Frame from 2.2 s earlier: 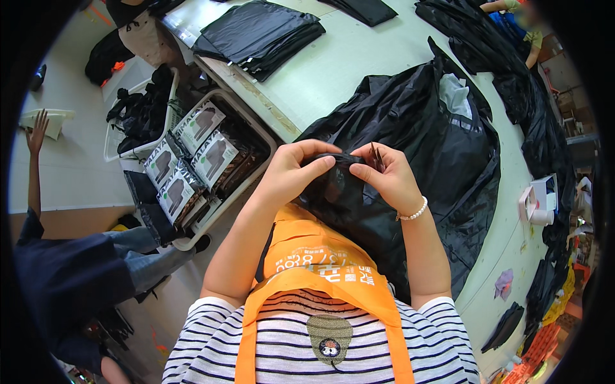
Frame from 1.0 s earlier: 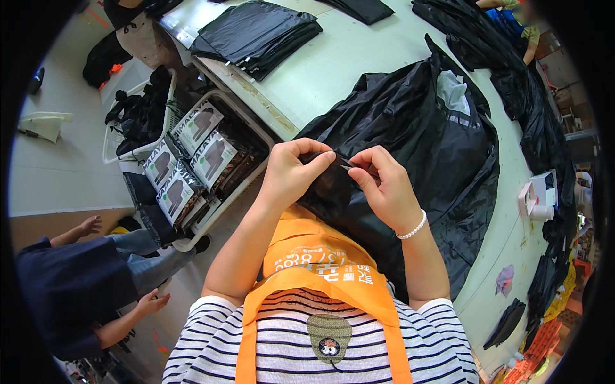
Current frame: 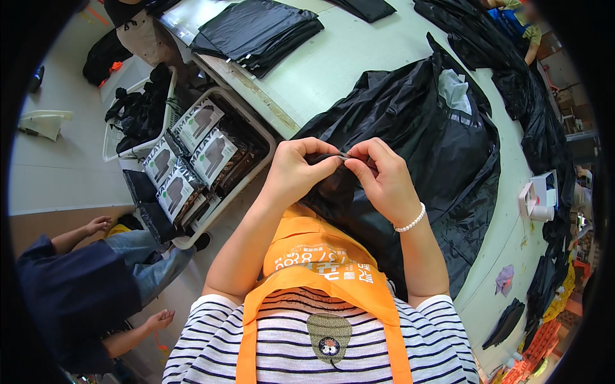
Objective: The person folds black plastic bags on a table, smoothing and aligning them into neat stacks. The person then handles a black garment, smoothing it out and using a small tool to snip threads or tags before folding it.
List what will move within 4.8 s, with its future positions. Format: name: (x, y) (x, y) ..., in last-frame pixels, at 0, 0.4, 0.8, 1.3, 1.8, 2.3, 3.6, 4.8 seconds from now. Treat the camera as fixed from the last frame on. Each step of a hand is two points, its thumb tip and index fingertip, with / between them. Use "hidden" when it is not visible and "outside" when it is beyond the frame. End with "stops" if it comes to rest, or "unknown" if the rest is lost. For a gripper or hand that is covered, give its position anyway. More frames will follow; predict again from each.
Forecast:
black jacket: (413, 158) (415, 155) (411, 147) (424, 149) (422, 162) (423, 172) (429, 173) (431, 176)
small thread snips: (352, 158) (350, 157) (349, 159) (354, 176) (358, 192) (391, 182) (393, 188) hidden
left hand: (336, 160)/(334, 157) (336, 160)/(334, 157) (336, 160)/(333, 156) (324, 155)/(325, 151) (299, 121)/(302, 118) (323, 177)/(317, 170) (330, 191)/(341, 175) (364, 197)/(342, 172)
right hand: (349, 162)/(357, 158) (350, 162)/(356, 158) (348, 160)/(355, 157) (388, 133)/(381, 129) (339, 187)/(349, 164) (365, 176)/(369, 169) (369, 191)/(365, 190) (379, 175)/(390, 184)

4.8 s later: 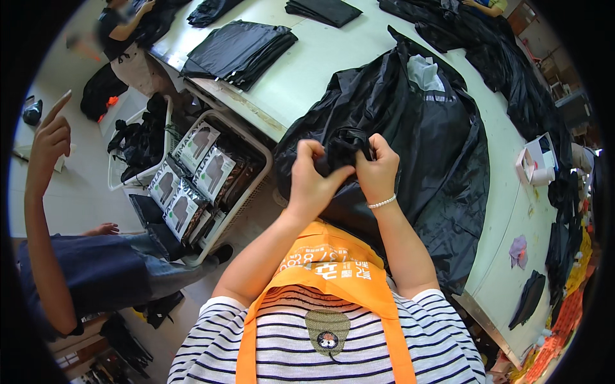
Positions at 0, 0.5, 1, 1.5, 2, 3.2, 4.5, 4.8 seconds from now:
black jacket: (404, 139) (418, 143) (415, 144) (413, 167) (406, 169) (389, 143) (463, 175) (466, 175)
small thread snips: hidden (398, 175) (430, 189) (389, 248) (373, 238) hidden hidden hidden
left hand: (345, 171)/(319, 150) (318, 159)/(316, 150) (289, 154)/(334, 172) (332, 139)/(346, 152) (302, 153)/(289, 139) (371, 118)/(372, 100) (390, 177)/(399, 148) (456, 226)/(450, 235)
right hand: (356, 149)/(367, 155) (382, 168)/(390, 167) (409, 181)/(421, 185) (385, 235)/(395, 235) (363, 241)/(367, 230) (450, 270)/(447, 267) (516, 247)/(514, 247) (484, 242)/(479, 237)

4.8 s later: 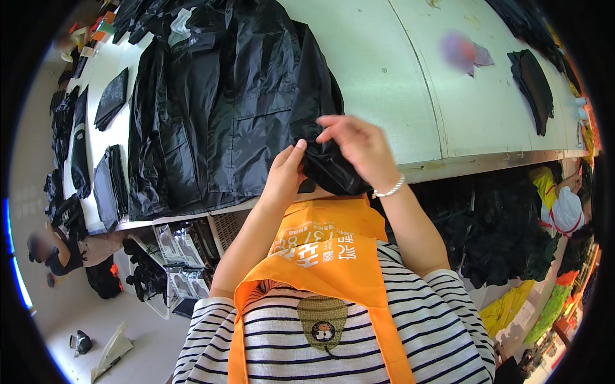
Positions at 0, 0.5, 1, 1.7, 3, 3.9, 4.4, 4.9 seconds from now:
black jacket: (221, 110) (222, 115) (214, 124) (204, 138) (200, 135) (203, 131) stops
small thread snips: hidden (381, 159) (391, 145) (362, 177) (373, 155) (355, 160) (348, 159) (343, 163)
left hand: (300, 138)/(307, 152) (302, 146)/(288, 127) (284, 174)/(288, 158) (292, 176)/(289, 171) (298, 163)/(306, 155) (310, 153)/(321, 130) (307, 154)/(313, 124) (309, 160)/(317, 131)
right hand: (333, 127)/(327, 126) (363, 156)/(365, 151) (373, 142)/(371, 141) (331, 179)/(333, 165) (344, 150)/(348, 149) (345, 170)/(355, 156) (341, 171)/(350, 157) (337, 174)/(343, 158)

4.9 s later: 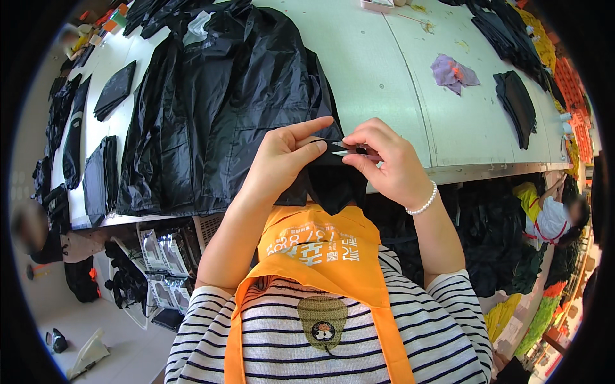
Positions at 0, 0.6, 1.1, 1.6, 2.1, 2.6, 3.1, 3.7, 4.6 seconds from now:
black jacket: (223, 111) (221, 113) (224, 111) (226, 112) (224, 114) (220, 108) (200, 123) (188, 135) (183, 136)
small thread snips: (353, 150) (373, 147) (379, 155) (377, 149) (383, 142) hidden hidden hidden hidden
left hand: (321, 148)/(328, 125) (322, 153)/(327, 124) (314, 164)/(318, 166) (312, 168)/(316, 167) (304, 175)/(305, 173) (252, 157)/(244, 156) (252, 168)/(242, 164) (253, 143)/(269, 151) (256, 181)/(251, 164)
right hand: (347, 160)/(353, 146) (352, 156)/(359, 138) (351, 165)/(349, 150) (351, 152)/(351, 144) (355, 138)/(350, 136) (363, 307)/(367, 300) (297, 187)/(305, 169) (318, 141)/(322, 154) (302, 187)/(301, 167)

